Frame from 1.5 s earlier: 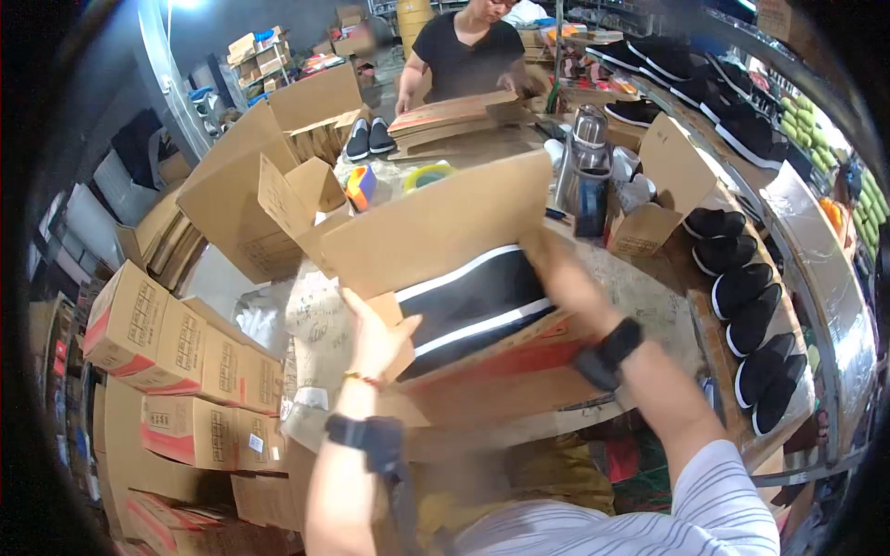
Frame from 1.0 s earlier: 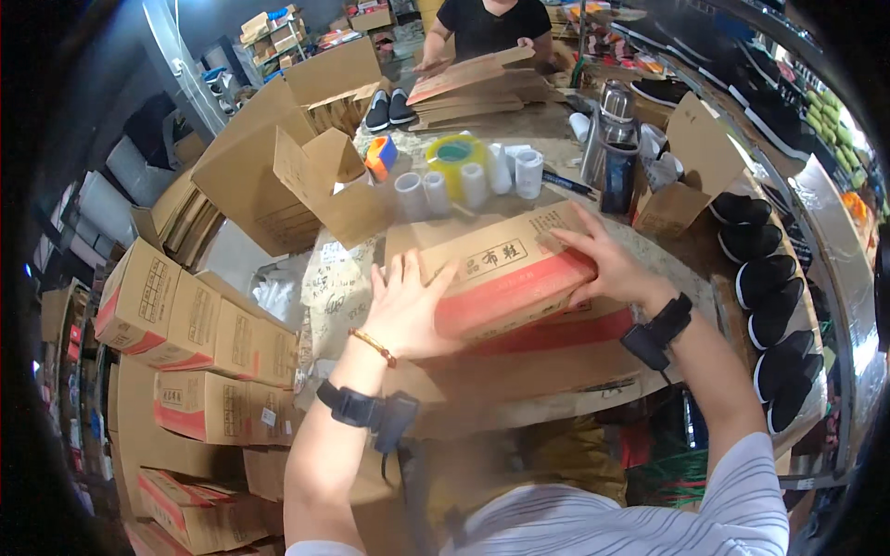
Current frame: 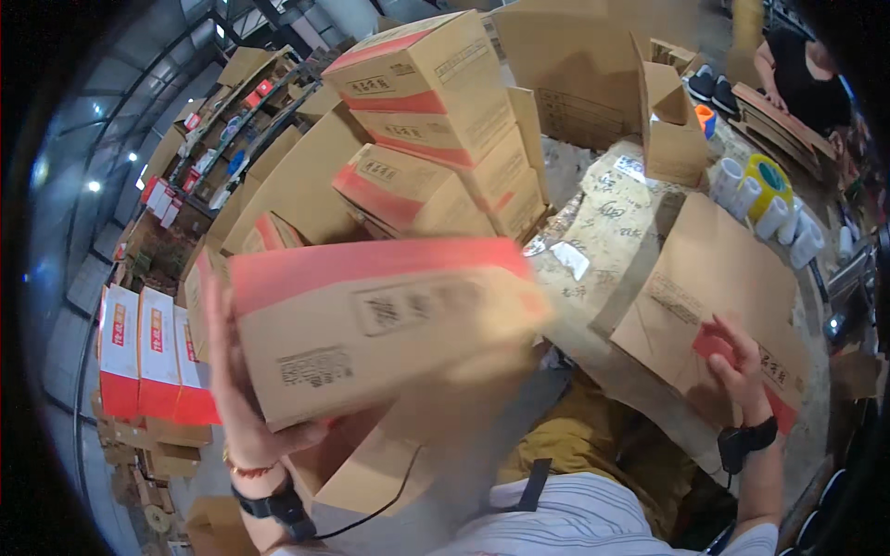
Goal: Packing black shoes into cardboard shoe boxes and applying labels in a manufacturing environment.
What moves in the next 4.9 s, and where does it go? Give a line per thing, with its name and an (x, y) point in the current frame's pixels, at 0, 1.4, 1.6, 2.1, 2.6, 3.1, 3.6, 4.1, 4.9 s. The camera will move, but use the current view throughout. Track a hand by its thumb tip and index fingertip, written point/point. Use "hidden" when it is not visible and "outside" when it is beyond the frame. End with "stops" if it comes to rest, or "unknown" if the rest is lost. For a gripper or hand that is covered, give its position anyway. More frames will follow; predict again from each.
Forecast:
brown shoe box with red stripe: (382, 327) (323, 285) stops
brown shoe box with red stripe: (716, 306) (714, 330) (729, 333) (727, 323) (766, 308) (758, 321) (792, 355) (774, 339) (800, 340)
left hand: (331, 426)/(226, 275) (552, 353)/(541, 304) (626, 332)/(623, 288) (643, 332)/(631, 283) (721, 208)/(722, 195) (704, 241)/(721, 203) (741, 258)/(760, 219) (737, 316)/(767, 278) (777, 328)/(809, 319)
right hand: (706, 363)/(713, 322) (773, 408)/(780, 395) (734, 440)/(774, 417) (775, 447)/(798, 415) (797, 324)/(789, 324) (813, 333)/(839, 304) (835, 387)/(841, 372) unknown

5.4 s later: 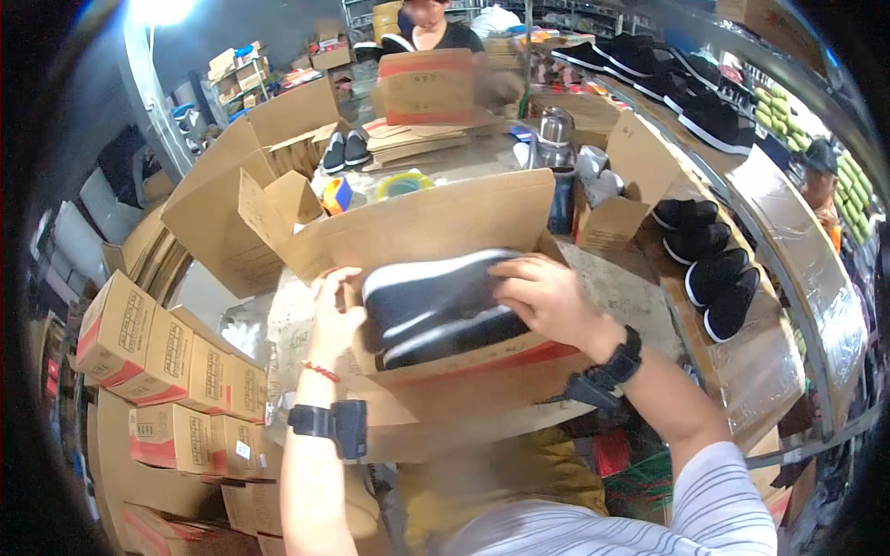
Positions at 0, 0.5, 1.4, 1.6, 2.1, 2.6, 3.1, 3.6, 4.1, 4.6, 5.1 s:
brown shoe box with red stripe: (438, 285) (468, 313) (459, 354) (301, 423) (139, 438) (150, 435) (149, 435) (145, 427) stops
brown shoe box with red stripe: (480, 389) (480, 389) (480, 389) (480, 389) (480, 389) (480, 389) (480, 389) (472, 343) (440, 348) (402, 307) (409, 290)
left hand: (353, 315)/(355, 276) (356, 325)/(370, 319) (405, 413)/(338, 392) (417, 467)/(381, 439) (121, 458)/(131, 443) (120, 460)/(126, 441) (127, 465)/(135, 443) (226, 469)/(206, 455) (356, 401)/(338, 371) (333, 368)/(314, 305) (355, 298)/(328, 251)
right hand: (512, 297)/(507, 293) (560, 249)/(566, 236) (591, 342)/(564, 328) (452, 459)/(428, 402) (460, 385)/(452, 389) (501, 347)/(500, 355) (490, 361)/(496, 366) (483, 358)/(482, 359) (547, 399)/(568, 347) (563, 330)/(557, 277) (474, 272)/(477, 261)

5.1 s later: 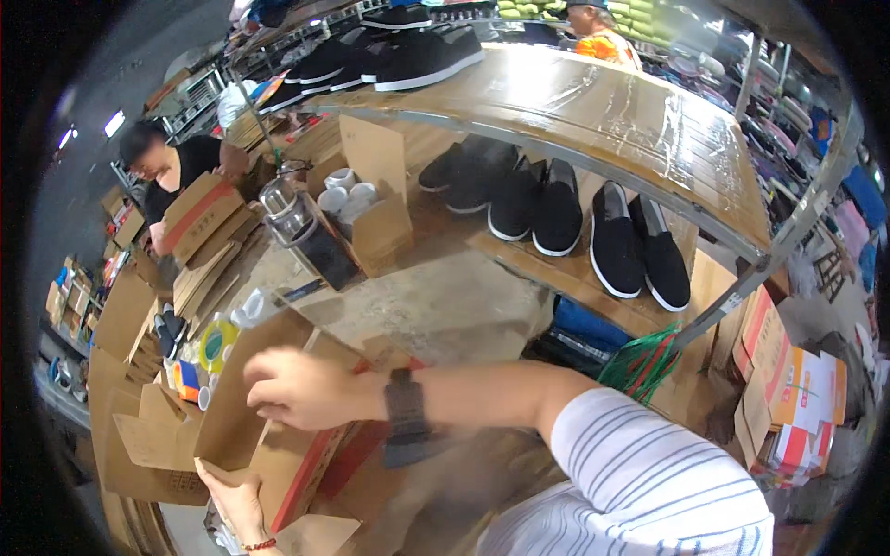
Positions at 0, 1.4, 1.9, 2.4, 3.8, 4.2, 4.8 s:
brown shoe box with red stripe: (278, 424) (290, 428) (272, 458) (272, 458) (318, 445) (281, 476) hidden
black slip-on shoe: (616, 242) (596, 231) (245, 399) (309, 474) hidden hidden hidden
black slip-on shoe: (661, 253) (611, 204) (411, 361) (308, 354) hidden hidden hidden
left hand: (240, 472)/(197, 450) (325, 489)/(318, 472) (281, 482)/(230, 472) (229, 511)/(196, 510) (354, 489)/(289, 452) (359, 541)/outside unknown
right hand: (265, 415)/(261, 403) (611, 226)/(622, 240) (409, 398)/(381, 387) (320, 380)/(301, 357) (394, 318)/(331, 313) (391, 373)/(367, 376) (354, 472)/(353, 477)

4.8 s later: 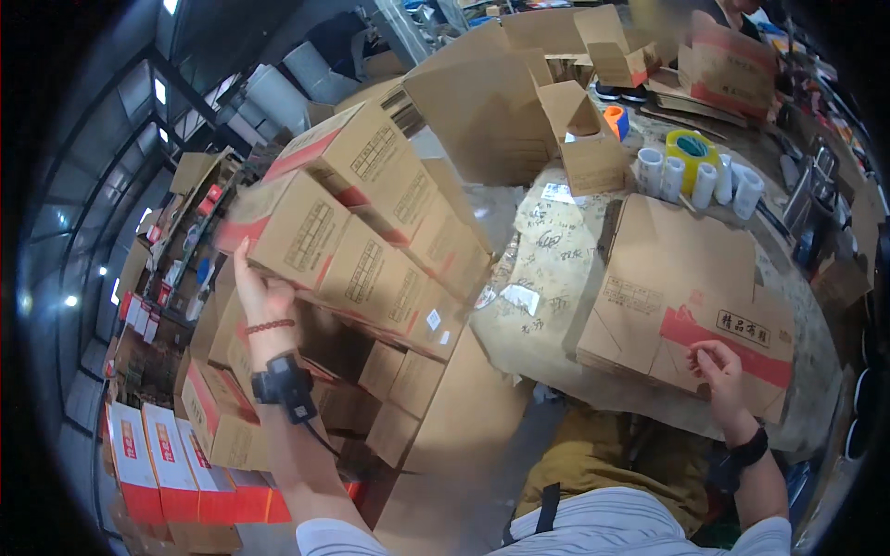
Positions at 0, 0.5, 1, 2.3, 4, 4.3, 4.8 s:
brown shoe box with red stripe: (688, 306) (694, 310) (686, 301) (735, 276) (733, 260) (744, 257) (736, 255)
black slip-on shoe: hidden hidden hidden hidden (843, 376) (813, 280) (727, 310)
black slip-on shoe: hidden hidden hidden hidden (865, 409) (838, 356) (720, 265)
left hand: (245, 235)/(256, 225) (587, 334)/(567, 302) (544, 299)/(538, 270) (669, 256)/(684, 218) (714, 331)/(725, 308) (784, 340)/(790, 279) (672, 288)/(678, 281)
right hand: (705, 353)/(695, 351) (736, 415)/(774, 373) (769, 389)/(792, 346) (794, 321)/(813, 287) (856, 406)/(854, 369) (842, 383)/(834, 346) (794, 273)/(801, 267)

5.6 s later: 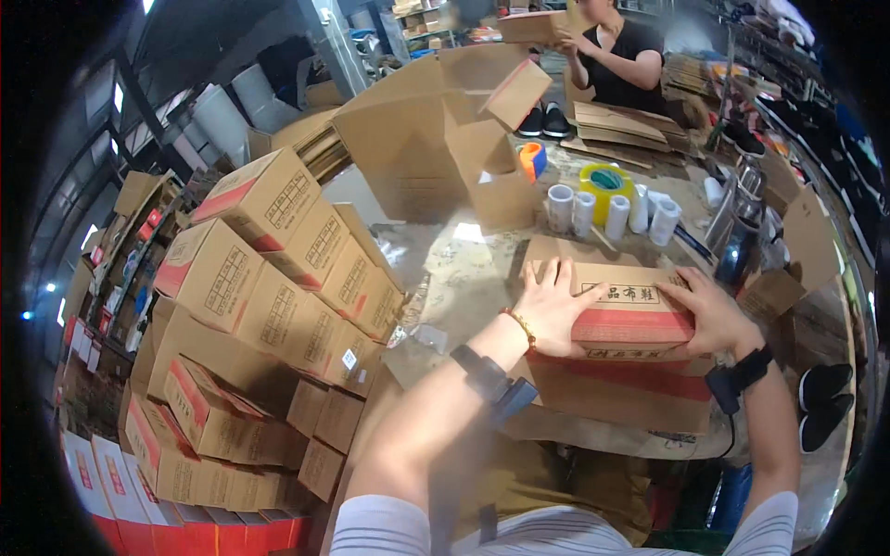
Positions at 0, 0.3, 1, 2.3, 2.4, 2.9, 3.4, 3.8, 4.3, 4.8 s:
brown shoe box with red stripe: (623, 309) (625, 320) (349, 190) hidden hidden hidden hidden hidden hidden hidden
brown shoe box with red stripe: (626, 389) (626, 389) (626, 389) (584, 328) (606, 320) (620, 287) (623, 318) (642, 331) (647, 339) (643, 292)
black slip-on shoe: (823, 385) (823, 385) (823, 385) (823, 385) (823, 385) (823, 385) (823, 385) (823, 385) (814, 385) (768, 391)
left hand: (579, 353)/(603, 283) (584, 376)/(610, 317) (400, 274)/(377, 243) (464, 349)/(454, 311) (468, 324)/(461, 283) (537, 260)/(540, 229) (531, 288)/(529, 240) (548, 299)/(552, 258) (586, 350)/(609, 306) (619, 375)/(631, 353)
right hand: (674, 357)/(662, 282) (698, 327)/(711, 278) (608, 356)/(605, 275) (662, 410)/(687, 366) (687, 399)/(703, 361) (662, 289)/(659, 277) (690, 325)/(705, 271) (715, 339)/(732, 302) (824, 384)/(825, 387) (765, 424)/(762, 411)

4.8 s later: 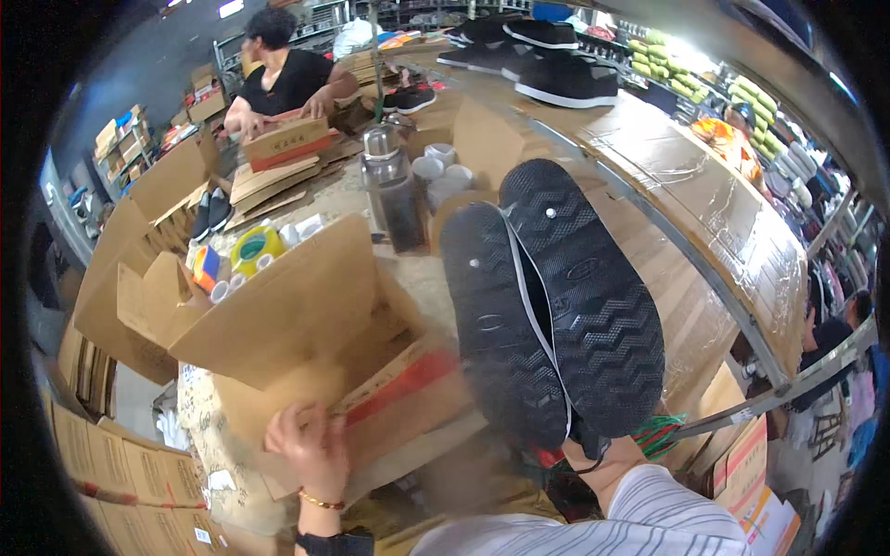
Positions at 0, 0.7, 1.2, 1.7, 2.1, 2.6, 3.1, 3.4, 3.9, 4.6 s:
brown shoe box with red stripe: (306, 341) (284, 348) (323, 341) (319, 364) (343, 364) (269, 516) hidden hidden hidden hidden
black slip-on shoe: (501, 327) (336, 374) (350, 378) hidden hidden hidden hidden hidden hidden hidden
black slip-on shoe: (587, 295) (304, 345) (325, 348) hidden hidden hidden hidden hidden hidden hidden
left hand: (335, 426)/(325, 403) (322, 421)/(328, 412) (271, 386)/(232, 367) (326, 419)/(292, 349) (319, 415)/(257, 387) outside unknown
right hand: (526, 355)/(508, 349) (362, 333)/(347, 325) (398, 285)/(388, 255) (411, 347)/(345, 301) (427, 321)/(413, 257) (358, 444)/(298, 380) outside outside outside (259, 293)/(248, 276)

